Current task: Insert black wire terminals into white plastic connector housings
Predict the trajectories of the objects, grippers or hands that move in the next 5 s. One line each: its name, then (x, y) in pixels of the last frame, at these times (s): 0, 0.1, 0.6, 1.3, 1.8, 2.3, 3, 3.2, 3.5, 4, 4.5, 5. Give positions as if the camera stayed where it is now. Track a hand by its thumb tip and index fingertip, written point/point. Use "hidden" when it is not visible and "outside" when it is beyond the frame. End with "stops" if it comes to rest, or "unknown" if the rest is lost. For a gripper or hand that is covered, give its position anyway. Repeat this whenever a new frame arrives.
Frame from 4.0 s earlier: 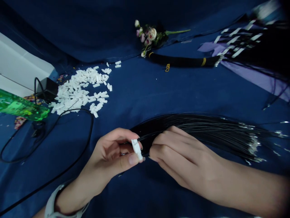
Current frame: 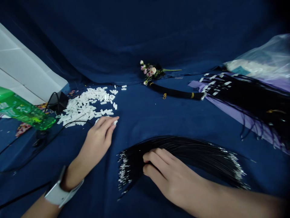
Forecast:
white plastic connector housing: (115, 122) (124, 133) (123, 133) (130, 144) (135, 153) (137, 152) (141, 157) (141, 157) (142, 158) (142, 158) (143, 163) (146, 165)
black wire with metal terminals: hidden hidden (200, 148) (201, 149) (193, 145) (193, 146) (192, 147) stops
left hand: (115, 124)/(121, 120) (123, 129)/(129, 126) (126, 130)/(126, 127) (132, 145)/(136, 145) (142, 158)/(142, 150) (141, 147)/(145, 144) (140, 151)/(147, 145) (141, 151)/(148, 147) (142, 152)/(148, 148) (143, 154)/(149, 149) (148, 158)/(153, 153) (150, 160)/(155, 156)
right hand: (153, 167)/(146, 172) (154, 167)/(146, 172) (162, 149)/(152, 146) (163, 148)/(155, 145) (164, 154)/(157, 156) (164, 154)/(159, 157) (164, 155)/(157, 156) (164, 155)/(157, 156) (164, 156)/(157, 157) (163, 154)/(159, 158) (162, 159)/(158, 162) (162, 159)/(157, 163)

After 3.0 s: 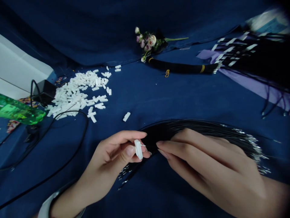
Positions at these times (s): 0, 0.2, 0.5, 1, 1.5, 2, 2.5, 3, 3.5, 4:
white plastic connector housing: (139, 150) (140, 150) (140, 151) (141, 151) (142, 156) (145, 159) (137, 144) (138, 148) (133, 142) (131, 141)
black wire with metal terminals: (209, 134) (209, 134) (209, 134) (210, 134) (210, 136) (210, 136) (202, 137) (204, 140) (201, 134) (195, 129)
black wire with metal terminals: hidden hidden hidden hidden hidden hidden hidden hidden (194, 149) (197, 142)
left hand: (138, 143)/(146, 134) (139, 143)/(147, 137) (140, 144)/(148, 138) (142, 145)/(149, 140) (148, 150)/(154, 145) (151, 153)/(157, 148) (141, 137)/(143, 134) (142, 140)/(144, 135) (137, 135)/(137, 130) (133, 135)/(135, 129)
right hand: (169, 146)/(160, 147) (168, 145)/(159, 147) (169, 147)/(160, 148) (168, 144)/(163, 149) (166, 150)/(160, 153) (166, 150)/(160, 155) (150, 183)/(142, 176) (148, 166)/(144, 165) (162, 150)/(158, 153) (169, 143)/(163, 145)

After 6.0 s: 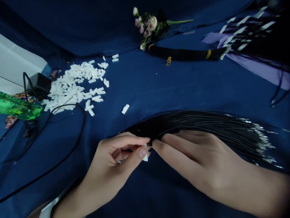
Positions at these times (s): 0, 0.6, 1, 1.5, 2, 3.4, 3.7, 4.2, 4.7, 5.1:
white plastic connector housing: (145, 153) (135, 139) (138, 141) (138, 141) (136, 139) (137, 140) (138, 141) (138, 141) (140, 144) (143, 149)
black wire with metal terminals: hidden hidden hidden hidden (204, 138) (209, 131) (209, 132) (210, 132) (211, 131) (213, 131)
left hand: (148, 147)/(159, 140) (139, 133)/(143, 127) (141, 137)/(145, 132) (141, 137)/(146, 131) (140, 134)/(143, 128) (140, 135)/(143, 128) (140, 136)/(143, 129) (139, 136)/(143, 129) (141, 140)/(148, 134) (145, 145)/(155, 135)
right hand: (167, 146)/(156, 150) (151, 163)/(151, 164) (152, 157)/(148, 158) (150, 154)/(144, 152) (156, 146)/(155, 153) (160, 135)/(156, 139) (162, 133)/(157, 140) (162, 135)/(157, 139) (161, 138)/(156, 140) (158, 146)/(156, 150)

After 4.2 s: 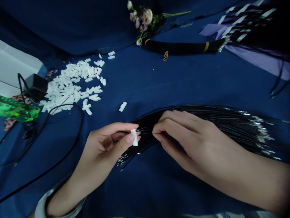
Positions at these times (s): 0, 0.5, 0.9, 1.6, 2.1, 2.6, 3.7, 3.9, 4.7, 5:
white plastic connector housing: (135, 137) (137, 141) (139, 146) (132, 135) (133, 137) (131, 133) (133, 136) (133, 137) (135, 137) (136, 139)
black wire with metal terminals: (206, 125) (207, 125) (210, 125) (202, 121) (203, 122) hidden hidden hidden hidden hidden
black wire with metal terminals: hidden hidden hidden hidden hidden (204, 137) (204, 127) stops
left hand: (136, 133)/(139, 126) (138, 137)/(144, 130) (142, 142)/(151, 131) (135, 131)/(139, 124) (136, 132)/(140, 126) (133, 128)/(135, 122) (136, 129)/(135, 124) (136, 130)/(135, 125) (140, 129)/(139, 123) (139, 133)/(139, 126)
right hand: (159, 131)/(154, 136) (158, 134)/(153, 136) (154, 142)/(154, 146) (152, 143)/(158, 151) (154, 141)/(153, 146) (159, 144)/(154, 153) (157, 136)/(155, 143) (159, 137)/(152, 142) (157, 141)/(155, 148) (157, 145)/(153, 153)

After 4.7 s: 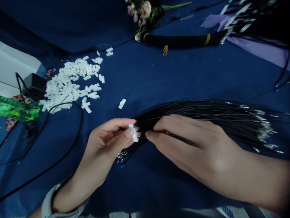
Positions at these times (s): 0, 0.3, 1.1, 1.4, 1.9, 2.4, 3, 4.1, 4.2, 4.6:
white plastic connector housing: (134, 133) (134, 135) (127, 126) (128, 127) (128, 126) (125, 127) stops
black wire with metal terminals: (204, 121) (204, 121) (197, 117) (197, 118) hidden hidden hidden hidden hidden hidden
black wire with metal terminals: hidden hidden hidden hidden (196, 139) (196, 123) stops
left hand: (138, 125)/(137, 119) (138, 129)/(137, 122) (130, 120)/(131, 113) (135, 125)/(133, 115) (134, 128)/(132, 114) (133, 128)/(128, 114) stops
right hand: (155, 137)/(154, 144) (155, 140)/(152, 149) (146, 155)/(150, 159) (147, 154)/(147, 159) (152, 148)/(150, 159) (160, 126)/(156, 131) (160, 129)/(158, 134) (158, 132)/(156, 137) (159, 130)/(156, 135) (157, 129)/(155, 134)

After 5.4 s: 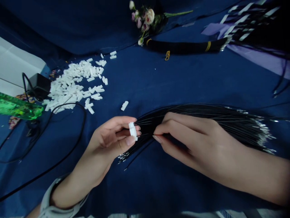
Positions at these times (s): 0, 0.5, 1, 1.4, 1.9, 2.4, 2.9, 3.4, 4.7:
white plastic connector housing: (133, 131) (143, 137) (134, 129) (135, 131) (129, 127) (130, 129) (130, 129) (140, 138) (152, 172)
black wire with metal terminals: (204, 126) (215, 126) (202, 122) (202, 123) hidden hidden hidden hidden hidden
black wire with metal terminals: hidden hidden hidden hidden (201, 130) (200, 127) (203, 128) (211, 127) (216, 141)
left hand: (142, 132)/(137, 119) (150, 140)/(148, 127) (139, 133)/(139, 119) (140, 134)/(141, 121) (135, 129)/(133, 116) (136, 131)/(134, 117) (137, 131)/(134, 117) (147, 143)/(144, 127) (168, 177)/(161, 168)
right hand: (159, 134)/(156, 138) (158, 143)/(155, 151) (149, 161)/(146, 159) (149, 155)/(148, 158) (165, 134)/(159, 138) (164, 131)/(160, 136) (164, 134)/(160, 138) (162, 143)/(157, 148) (163, 151)/(148, 126)

